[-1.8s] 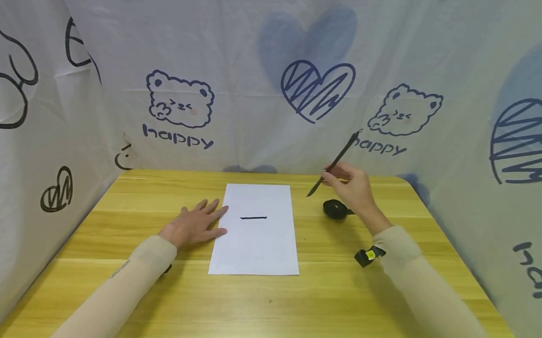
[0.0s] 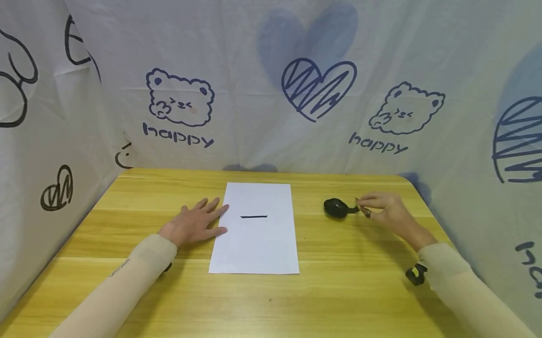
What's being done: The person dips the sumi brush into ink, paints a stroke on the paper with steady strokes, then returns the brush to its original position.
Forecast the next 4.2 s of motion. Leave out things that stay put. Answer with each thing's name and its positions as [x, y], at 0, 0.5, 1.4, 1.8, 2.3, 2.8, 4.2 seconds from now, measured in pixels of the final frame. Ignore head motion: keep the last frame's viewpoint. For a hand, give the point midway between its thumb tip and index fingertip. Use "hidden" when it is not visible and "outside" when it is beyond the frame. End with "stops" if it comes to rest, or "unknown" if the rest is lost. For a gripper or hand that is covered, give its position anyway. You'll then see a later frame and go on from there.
black sumi brush: [363, 209] [361, 222] [356, 239] [355, 243] [354, 244] [357, 245] [362, 244]
right hand: [355, 205] [352, 215] [347, 231] [345, 233] [345, 234] [348, 234] [352, 229]

